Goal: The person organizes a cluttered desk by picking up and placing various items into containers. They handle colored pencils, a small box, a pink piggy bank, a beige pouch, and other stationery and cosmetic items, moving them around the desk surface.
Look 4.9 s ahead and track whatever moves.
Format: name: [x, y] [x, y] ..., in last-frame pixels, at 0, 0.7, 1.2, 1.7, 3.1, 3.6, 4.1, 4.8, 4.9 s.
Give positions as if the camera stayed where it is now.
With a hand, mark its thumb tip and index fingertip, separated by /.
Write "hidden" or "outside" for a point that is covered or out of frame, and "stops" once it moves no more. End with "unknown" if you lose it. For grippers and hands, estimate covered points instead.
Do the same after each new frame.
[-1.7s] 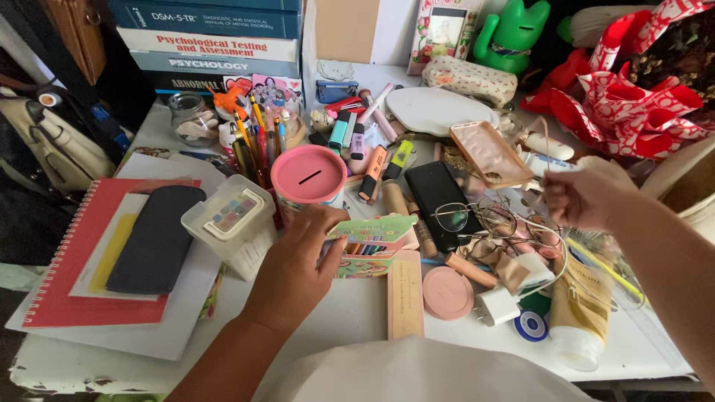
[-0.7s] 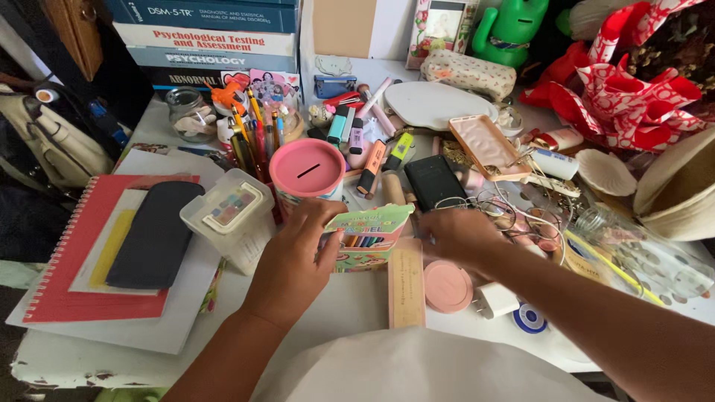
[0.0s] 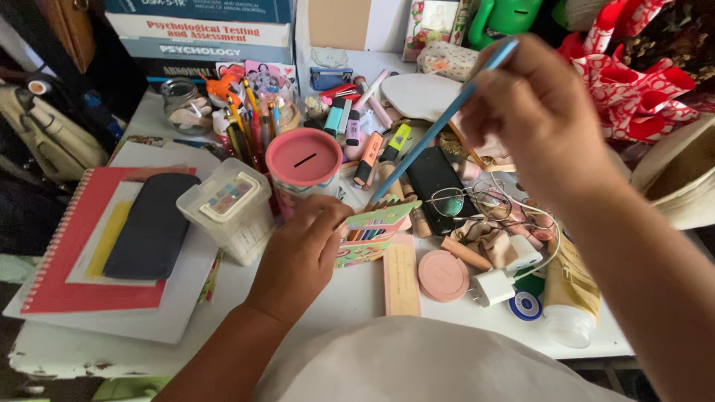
green colored pencil box: [371, 234] [371, 235] [371, 235] [367, 241] [318, 268] [339, 290] stops
blue colored pencil: [442, 121] [441, 110] [384, 139] [373, 158] hidden hidden hidden hidden hidden
left hand: [340, 229]/[345, 214] [337, 232]/[337, 216] [338, 231]/[335, 214] [335, 231]/[340, 213] [292, 238]/[276, 196] [393, 223]/[395, 213] [411, 205]/[410, 199] [401, 192]/[400, 168] [403, 195]/[397, 172]
right hand: [489, 81]/[479, 88] [414, 143]/[406, 149] [351, 166]/[356, 181] [347, 182]/[360, 200] [420, 231]/[428, 221] [423, 204]/[412, 189] [417, 184]/[423, 177] [415, 133]/[422, 134] [426, 119]/[431, 120]

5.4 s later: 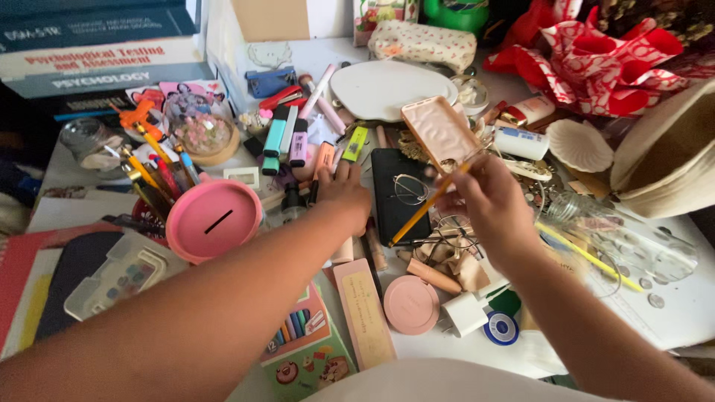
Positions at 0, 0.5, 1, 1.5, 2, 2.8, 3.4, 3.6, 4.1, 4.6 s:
orange pencil: [433, 199] [415, 252] [410, 265] [300, 159] [208, 37] hidden hidden hidden hidden hidden
dark pen: [368, 255] [370, 278] [375, 327] outside hidden hidden hidden hidden hidden hidden
beige cloth: [460, 266] [460, 266] [460, 266] [460, 266] [460, 266] [460, 266] [460, 266] [464, 276] [379, 263] [367, 256]
left hand: [353, 231]/[355, 207] [353, 235]/[361, 221] [376, 260]/[380, 259] outside [34, 181]/[5, 148] [134, 154]/[95, 140] [352, 213]/[358, 203] [366, 262]/[370, 255] [376, 321]/[366, 254] [366, 280]/[352, 241]
right hand: [462, 172]/[458, 175] [423, 256]/[422, 240] [428, 251]/[425, 239] [343, 128]/[355, 118] [202, 118]/[190, 118] [392, 239]/[385, 225] [461, 300]/[474, 253] [453, 291]/[470, 257] [408, 264]/[397, 250] [462, 227]/[452, 217]

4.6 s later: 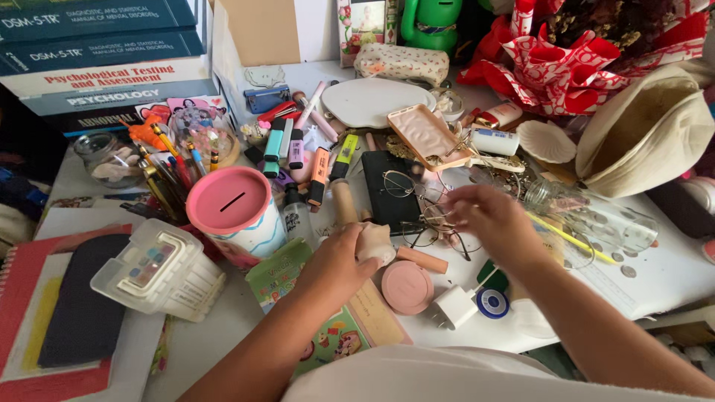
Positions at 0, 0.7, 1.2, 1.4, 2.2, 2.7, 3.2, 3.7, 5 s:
beige cloth: [375, 242] [376, 256] [379, 211] [378, 197] [383, 217] [388, 225] stops
peach rectangular tray: [430, 136] [441, 133] [469, 105] [477, 113] hidden hidden hidden hidden hidden
ornate cream hand mirror: hidden [434, 149] [434, 149] [434, 149] [445, 114] [456, 113] [458, 120] stops
left hand: [377, 261]/[361, 228] [381, 283]/[372, 242] [394, 241]/[376, 195] [392, 240]/[383, 195] [374, 257]/[373, 233] [370, 255]/[371, 242] [358, 249]/[363, 239] [334, 247]/[338, 243] [335, 227]/[337, 230]
right hand: [460, 206]/[451, 200] [467, 149]/[464, 143] [525, 100]/[525, 105] [507, 108]/[509, 109] [450, 143]/[440, 116] [437, 138]/[433, 113] [390, 151]/[393, 149] [372, 150]/[393, 150] [372, 146]/[397, 148]

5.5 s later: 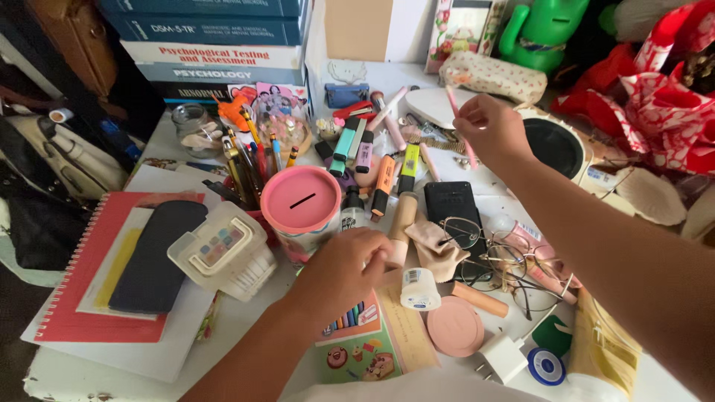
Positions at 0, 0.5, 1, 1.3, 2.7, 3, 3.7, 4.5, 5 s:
green colored pencil box: [354, 324] [350, 324] [353, 323] [372, 310] [348, 296] [356, 299] [344, 305] [363, 277] [358, 282]
pink colored pencil: [460, 126] [429, 212] [459, 195] [505, 182] [396, 228] [376, 229] hidden hidden hidden
left hand: [384, 254]/[388, 251] [322, 316]/[297, 283] [328, 299]/[306, 271] [355, 280]/[373, 250] [305, 261]/[322, 244] [323, 265]/[330, 246] [321, 274]/[316, 254] [333, 254]/[333, 239] [329, 260]/[326, 246]
right hand: [457, 125]/[464, 118] [439, 195]/[438, 195] [472, 188]/[473, 182] [525, 176]/[526, 170] [383, 254]/[379, 233] [364, 258]/[358, 239] [351, 277]/[353, 258] [399, 213]/[387, 193] [386, 219]/[376, 195]

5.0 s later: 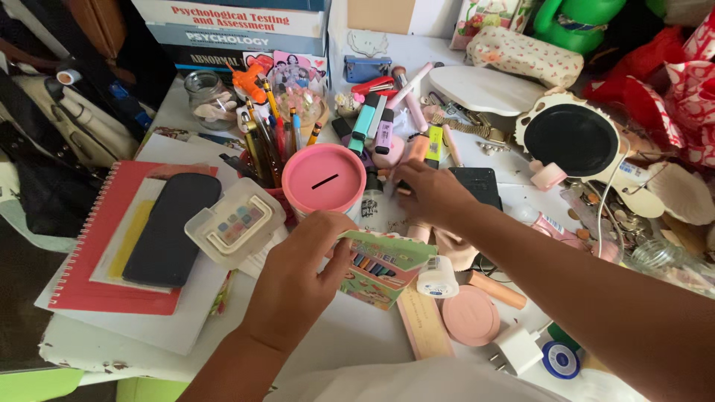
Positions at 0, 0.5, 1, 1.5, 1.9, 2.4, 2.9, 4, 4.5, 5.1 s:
green colored pencil box: [380, 269] [365, 279] [372, 269] [369, 266] [369, 274] [363, 279] [361, 275] [487, 320] [474, 312] [467, 321]
yellow colored pencil: outside outside outside outside outside outside outside [660, 299] [665, 267] [638, 142]
left hand: [351, 246]/[350, 231] [333, 253]/[330, 236] [337, 248]/[336, 229] [337, 245]/[337, 230] [334, 250]/[336, 235] [340, 258]/[332, 233] [332, 257]/[327, 240] [461, 280]/[465, 264] [445, 277]/[450, 258] [429, 291]/[444, 272]
right hand: [402, 205]/[393, 179] [377, 190]/[368, 167] [369, 188]/[361, 170] [384, 161]/[387, 155] [398, 168]/[396, 182] [393, 201]/[385, 201] [435, 285]/[424, 258] [669, 318]/[666, 301] [665, 299]/[683, 295] [680, 208]/[656, 188]

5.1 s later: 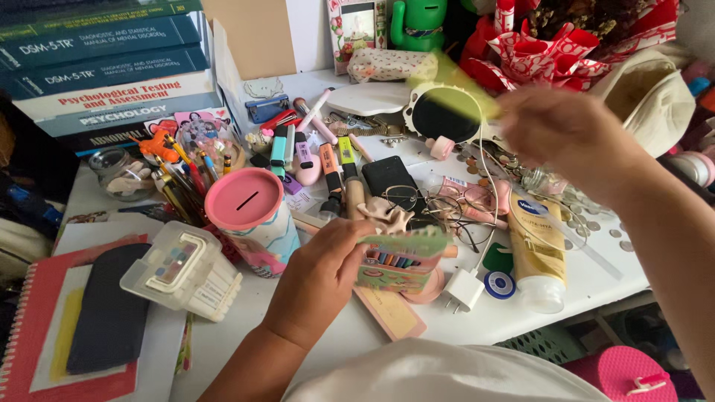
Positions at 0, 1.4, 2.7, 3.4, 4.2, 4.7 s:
green colored pencil box: [399, 260] [360, 273] [313, 278] [327, 253] [311, 272] [310, 270]
left hand: [364, 249]/[368, 228] [331, 242]/[329, 224] [361, 327]/[314, 235] [300, 256]/[312, 247] [312, 252]/[315, 238] [314, 264]/[313, 246]
right hand: [507, 125]/[493, 118] [339, 207]/[333, 198] [335, 272]/[309, 244] [354, 229]/[374, 199] [339, 240]/[340, 239] [351, 247]/[351, 246]

